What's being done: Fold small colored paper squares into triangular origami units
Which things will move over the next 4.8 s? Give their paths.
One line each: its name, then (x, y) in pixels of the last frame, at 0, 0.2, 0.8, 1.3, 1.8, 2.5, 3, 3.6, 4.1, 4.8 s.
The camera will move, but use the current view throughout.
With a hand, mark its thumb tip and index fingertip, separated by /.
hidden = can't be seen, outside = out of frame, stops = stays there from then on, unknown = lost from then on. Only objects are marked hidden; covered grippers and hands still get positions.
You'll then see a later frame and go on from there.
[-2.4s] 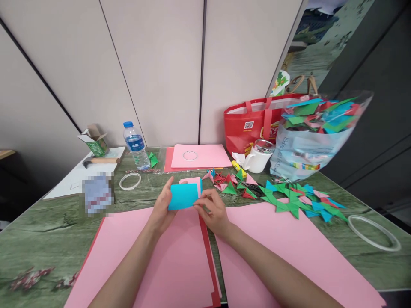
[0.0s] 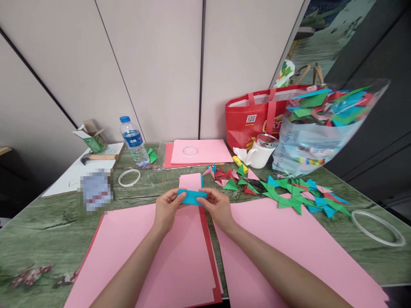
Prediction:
left hand: (185, 194)/(186, 190) (185, 194)/(186, 191) (186, 194)/(187, 192) (186, 194)/(186, 192) (185, 194)/(186, 192) (191, 197)/(190, 197) (198, 206)/(197, 201) (196, 205)/(197, 200) (198, 208)/(201, 192) (196, 206)/(199, 200)
right hand: (199, 199)/(199, 192) (199, 199)/(199, 192) (199, 198)/(200, 192) (199, 198)/(200, 192) (199, 197)/(200, 194) (198, 197)/(197, 201) (200, 197)/(198, 201) (200, 196)/(200, 200) (200, 197)/(199, 201) (196, 209)/(196, 196)

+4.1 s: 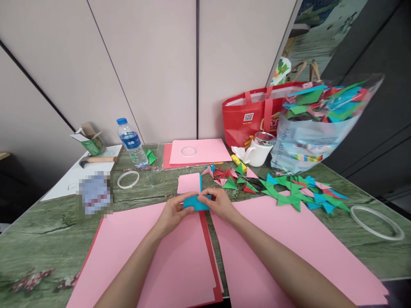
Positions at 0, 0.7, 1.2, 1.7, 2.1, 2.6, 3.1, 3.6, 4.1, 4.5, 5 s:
blue paper square: (196, 203) (196, 199) (194, 199) (191, 195) (194, 206) (192, 204) (192, 201) (193, 203) (193, 200) (184, 192) (191, 199)
left hand: (197, 208)/(199, 192) (195, 206)/(198, 200) (191, 206)/(194, 196) (187, 201)/(189, 192) (192, 209)/(195, 202) (193, 203)/(188, 199) (189, 199)/(188, 192) (190, 203)/(193, 195) (187, 198)/(188, 187) (178, 192)/(178, 182) (185, 200)/(189, 191)
right hand: (199, 197)/(198, 201) (195, 209)/(195, 196) (201, 209)/(198, 202) (203, 198)/(202, 192) (199, 196)/(199, 202) (195, 211)/(195, 203) (195, 207)/(194, 191) (198, 202)/(194, 195) (198, 200)/(192, 194) (196, 217)/(205, 214) (197, 210)/(191, 204)

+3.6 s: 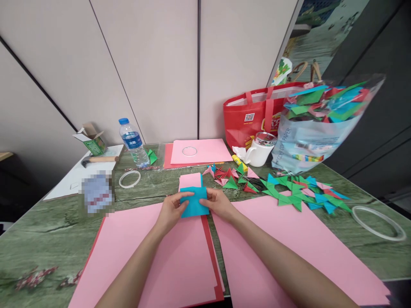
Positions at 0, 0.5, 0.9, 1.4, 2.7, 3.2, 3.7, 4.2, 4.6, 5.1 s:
blue paper square: (194, 202) (194, 199) (185, 191) (193, 199) (196, 199) stops
left hand: (191, 202)/(194, 195) (188, 198)/(189, 186) (180, 191)/(180, 182) (187, 199)/(190, 191) (194, 202)/(193, 192) (194, 202)/(193, 193) (194, 202)/(193, 193) (194, 202)/(192, 193) (195, 201)/(193, 192) (192, 198)/(194, 194)
right hand: (199, 201)/(195, 194) (199, 200)/(193, 193) (197, 216)/(206, 214) (198, 209)/(192, 203) (198, 199)/(201, 195) (199, 198)/(200, 193) (199, 197)/(197, 194) (199, 197)/(198, 195) stops

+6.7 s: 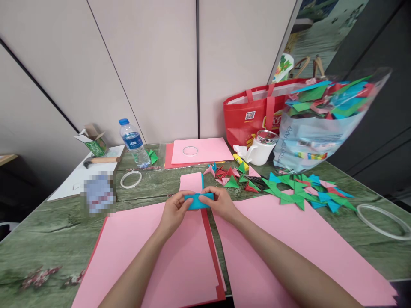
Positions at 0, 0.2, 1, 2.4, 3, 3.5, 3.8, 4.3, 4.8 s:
blue paper square: (198, 202) (197, 203) (198, 201) (190, 195) (197, 204) (196, 199) (197, 199) (199, 197) (201, 196)
left hand: (194, 199)/(195, 193) (196, 202)/(198, 195) (195, 202)/(198, 197) (187, 196)/(188, 191) (195, 203)/(193, 197) (202, 207)/(195, 199) (199, 207)/(199, 199) (194, 205)/(202, 196) (196, 201)/(198, 191)
right hand: (200, 197)/(201, 198) (200, 199)/(200, 200) (198, 209)/(199, 196) (210, 192)/(209, 185) (200, 203)/(196, 201) (201, 200)/(197, 196) (200, 199)/(197, 195) (204, 195)/(201, 193) (205, 196)/(202, 188)

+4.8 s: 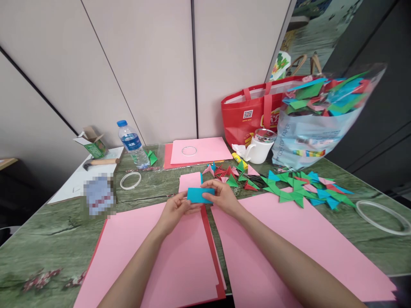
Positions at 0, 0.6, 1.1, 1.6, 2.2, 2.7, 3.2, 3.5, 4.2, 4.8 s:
left hand: (194, 201)/(197, 191) (190, 196)/(183, 183) (191, 196)/(179, 178) (188, 200)/(197, 199) (193, 200)/(191, 194) (194, 201)/(194, 189) (193, 201)/(195, 194) stops
right hand: (203, 195)/(201, 188) (197, 204)/(194, 200) (196, 208)/(194, 189) (203, 189)/(200, 187) (199, 198)/(196, 188) (196, 206)/(197, 194) (196, 205)/(198, 195) (196, 203)/(198, 195) (198, 203)/(198, 200) (195, 206)/(196, 198)

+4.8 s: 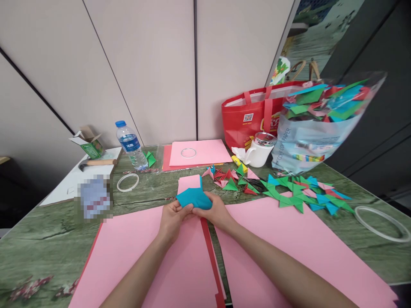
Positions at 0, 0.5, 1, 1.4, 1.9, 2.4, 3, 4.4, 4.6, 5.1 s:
blue paper square: (194, 199) (191, 202) (193, 198) (193, 195) (194, 194) (194, 190) (194, 189) (192, 190) (193, 191) (196, 197)
left hand: (193, 205)/(195, 199) (192, 205)/(194, 202) (186, 199)/(178, 187) (188, 199)/(188, 192) (188, 202)/(188, 191) (194, 206)/(189, 190) (195, 205)/(192, 193) (192, 206)/(190, 193) stops
right hand: (195, 210)/(196, 202) (200, 213)/(193, 202) (201, 200)/(203, 203) (203, 203)/(192, 200) (195, 214)/(195, 210) (196, 203)/(203, 199) (196, 202)/(201, 201) (202, 201)/(199, 195) (204, 202)/(201, 200) (203, 202)/(198, 196)

